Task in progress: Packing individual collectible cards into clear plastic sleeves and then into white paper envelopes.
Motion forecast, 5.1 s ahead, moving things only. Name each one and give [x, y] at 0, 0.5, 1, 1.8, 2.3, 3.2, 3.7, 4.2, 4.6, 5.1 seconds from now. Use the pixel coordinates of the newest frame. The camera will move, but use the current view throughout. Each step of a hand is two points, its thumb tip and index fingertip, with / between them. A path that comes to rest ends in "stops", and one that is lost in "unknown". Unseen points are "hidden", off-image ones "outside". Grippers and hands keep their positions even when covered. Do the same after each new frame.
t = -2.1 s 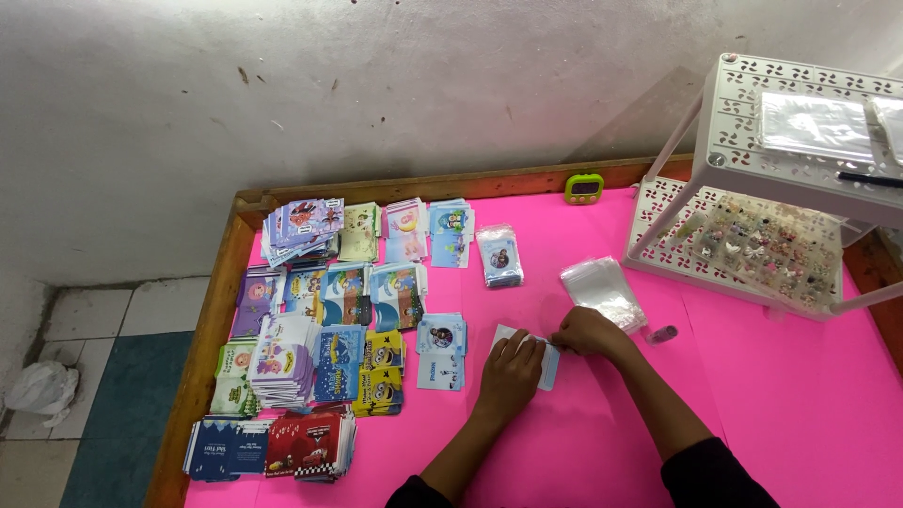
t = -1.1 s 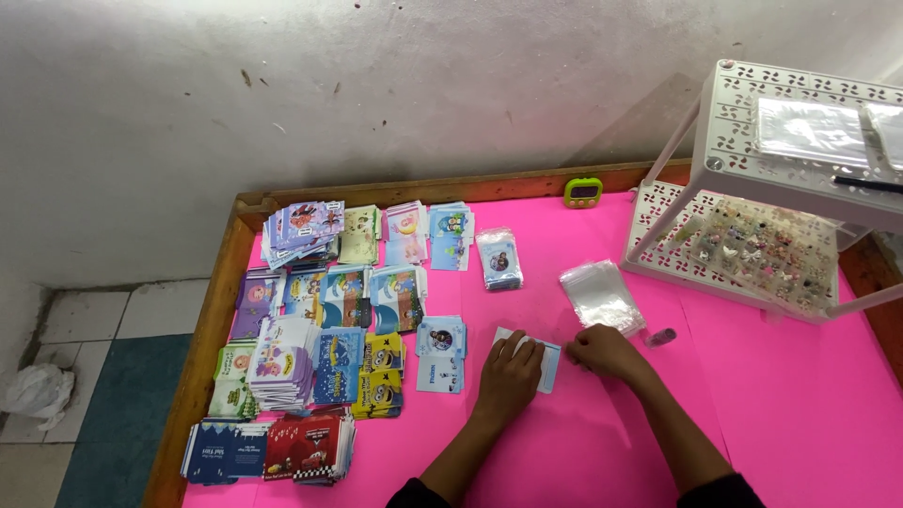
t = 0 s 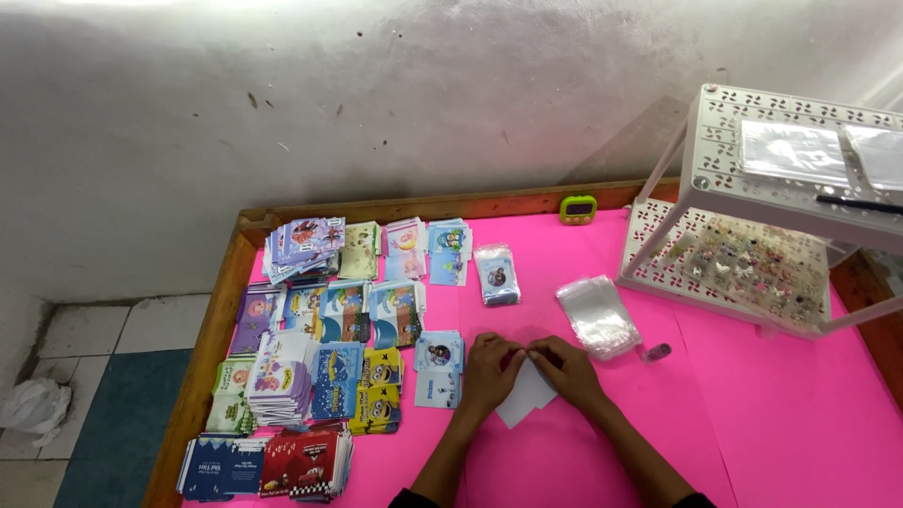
light blue Frozen folding card: [525, 391] [528, 398] [531, 400] [534, 388] [528, 401] [527, 405] [527, 397] [517, 387] [523, 386] [534, 372]
left hand: [523, 350]/[522, 351] [523, 358]/[524, 355] [523, 370]/[516, 370] [525, 358]/[523, 358] [526, 359]/[524, 360] [526, 363]/[526, 363] [519, 356]/[520, 355] [503, 349]/[504, 350] [502, 351]/[504, 354] [513, 344]/[517, 340]
right hand: [531, 351]/[528, 346] [532, 360]/[532, 355] [535, 358]/[535, 359] [544, 347]/[542, 352] [531, 361]/[531, 356] [535, 361]/[533, 360] [535, 359]/[532, 357] [542, 360]/[541, 360] [552, 354]/[548, 354] [555, 345]/[549, 346]

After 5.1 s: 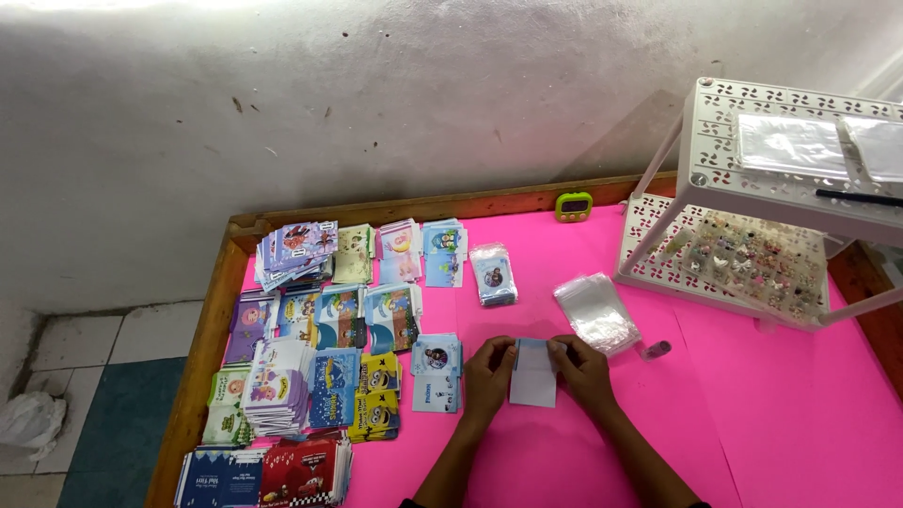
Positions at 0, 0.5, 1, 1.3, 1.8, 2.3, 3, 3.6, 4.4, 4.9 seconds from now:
light blue Frozen folding card: [533, 373] [533, 369] [520, 352] [529, 358] [528, 360] [526, 360] [533, 368] [530, 364] [544, 347] [545, 348]
left hand: [511, 345]/[515, 340] [517, 353]/[517, 344] [499, 343]/[500, 339] [506, 346]/[507, 340] [507, 347]/[508, 341] [504, 347]/[505, 340] [511, 351]/[512, 346] [508, 349]/[509, 343] [532, 367]/[527, 348] [532, 367]/[528, 350]
right hand: [554, 344]/[547, 345] [554, 345]/[548, 344] [559, 363]/[563, 339] [546, 377]/[541, 353] [554, 368]/[544, 355] [554, 368]/[561, 364] [556, 376]/[556, 371] [552, 369]/[543, 361] [557, 360]/[576, 343] [541, 370]/[562, 335]

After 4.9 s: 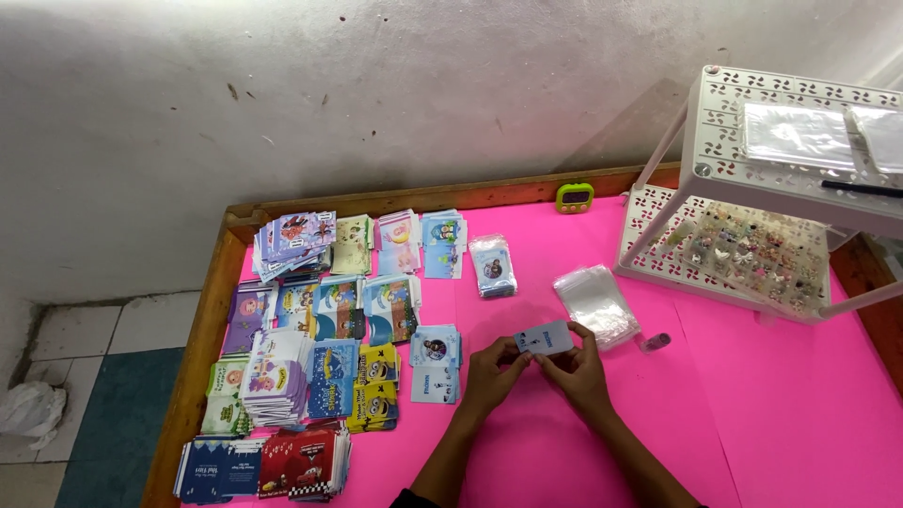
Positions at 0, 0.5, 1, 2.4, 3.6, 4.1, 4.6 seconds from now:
light blue Frozen folding card: [543, 339] [539, 337] [549, 372] [538, 380] [544, 354] [551, 350] [554, 352]
right hand: [539, 360]/[561, 325] [551, 353]/[572, 329] [587, 323]/[555, 346] [540, 364]/[544, 371] [554, 357]/[562, 337] [546, 366]/[556, 337] [546, 368]/[558, 339]

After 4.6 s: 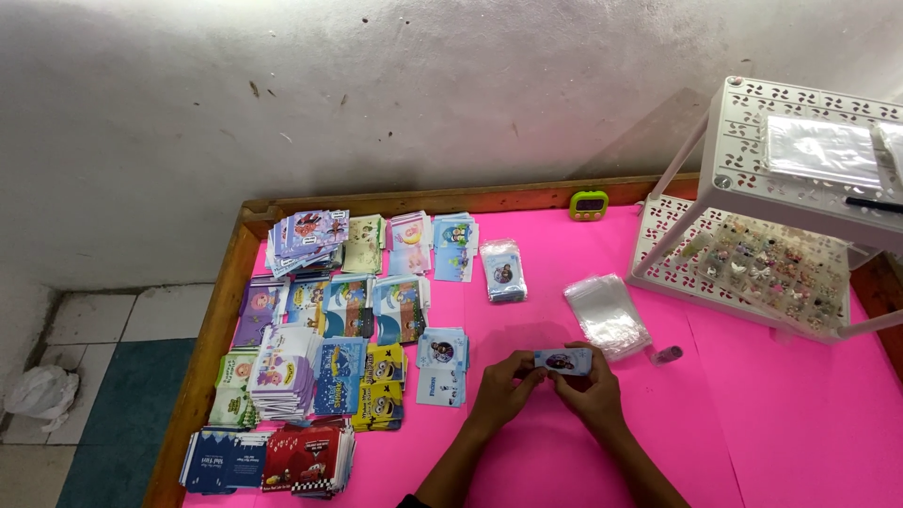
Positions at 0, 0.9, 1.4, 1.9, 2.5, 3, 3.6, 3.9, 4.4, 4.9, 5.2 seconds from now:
light blue Frozen folding card: [562, 361] [535, 382] [549, 380] [537, 404] [531, 392] [554, 382] [544, 402] [539, 397] [524, 368] [553, 360] [555, 355]
left hand: [543, 373]/[541, 359] [531, 364]/[527, 366] [535, 364]/[532, 359] [541, 373]/[539, 370] [531, 362]/[530, 365] [537, 368]/[533, 361] [540, 371]/[533, 372] [529, 360]/[526, 368] [497, 342]/[501, 350] [535, 360]/[536, 359] [541, 365]/[539, 356]
right hand: [553, 377]/[567, 349] [556, 370]/[552, 357] [563, 366]/[560, 364] [549, 379]/[547, 385] [556, 385]/[553, 390] [565, 364]/[556, 366] [545, 381]/[544, 387] [550, 384]/[550, 391] [579, 372]/[575, 382] [562, 364]/[566, 353] [551, 372]/[563, 348]

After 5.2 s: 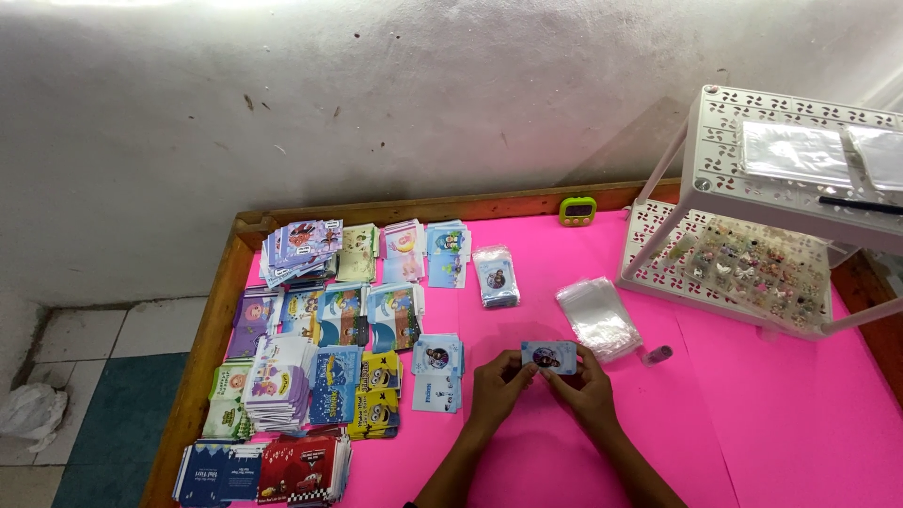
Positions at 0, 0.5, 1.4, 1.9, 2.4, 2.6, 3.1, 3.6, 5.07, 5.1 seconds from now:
light blue Frozen folding card: [549, 357] [550, 358] [535, 360] [537, 364] [533, 363] [526, 361] [533, 371] [556, 344] [542, 352] [542, 352]
clear plastic sleeve: hidden hidden [598, 316] [595, 315] [549, 352] [515, 353] [470, 343] [501, 325] [508, 340] [501, 332]
left hand: [535, 367]/[533, 358] [537, 369]/[534, 360] [521, 358]/[522, 355] [528, 362]/[523, 348] [535, 364]/[525, 339] [505, 349]/[513, 343] [499, 330]/[492, 321] [504, 337]/[493, 325] [525, 343]/[516, 331] [526, 343]/[517, 331]
right hand: [545, 373]/[556, 349] [547, 376]/[568, 338] [572, 359]/[577, 348] [576, 341]/[594, 319] [536, 366]/[546, 337] [533, 372]/[524, 352] [528, 382]/[542, 359] [551, 346]/[567, 338] [536, 362]/[544, 343] [536, 361]/[545, 342]

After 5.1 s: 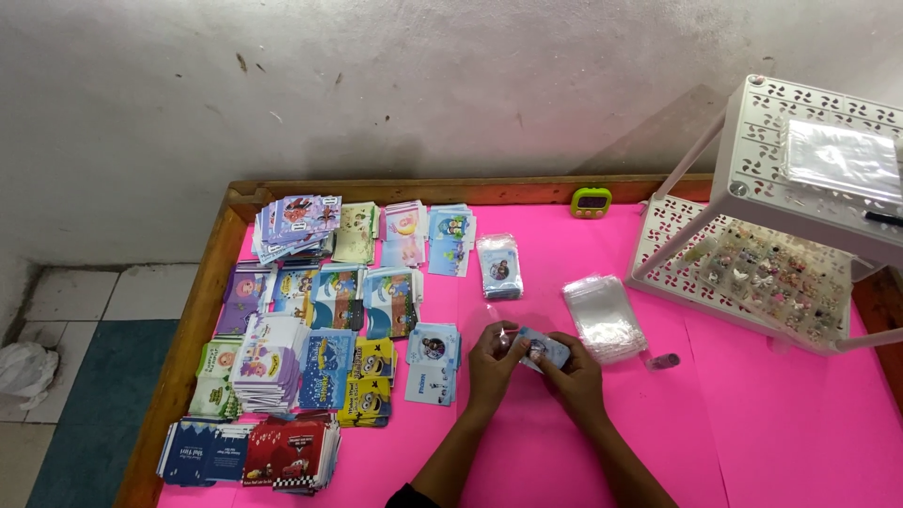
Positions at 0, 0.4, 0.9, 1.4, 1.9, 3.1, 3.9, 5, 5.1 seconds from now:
clear plastic sleeve: [501, 327] [525, 341] [526, 342] [535, 344] [542, 339] [541, 341] [542, 341] [539, 353] [531, 348]
right hand: [535, 359]/[545, 340] [544, 353]/[548, 340] [544, 355]/[547, 342] [548, 351]/[552, 342] [550, 351]/[555, 340] [550, 352]/[554, 348] [550, 350]/[557, 353] [544, 358]/[549, 352] [554, 351]/[551, 349]

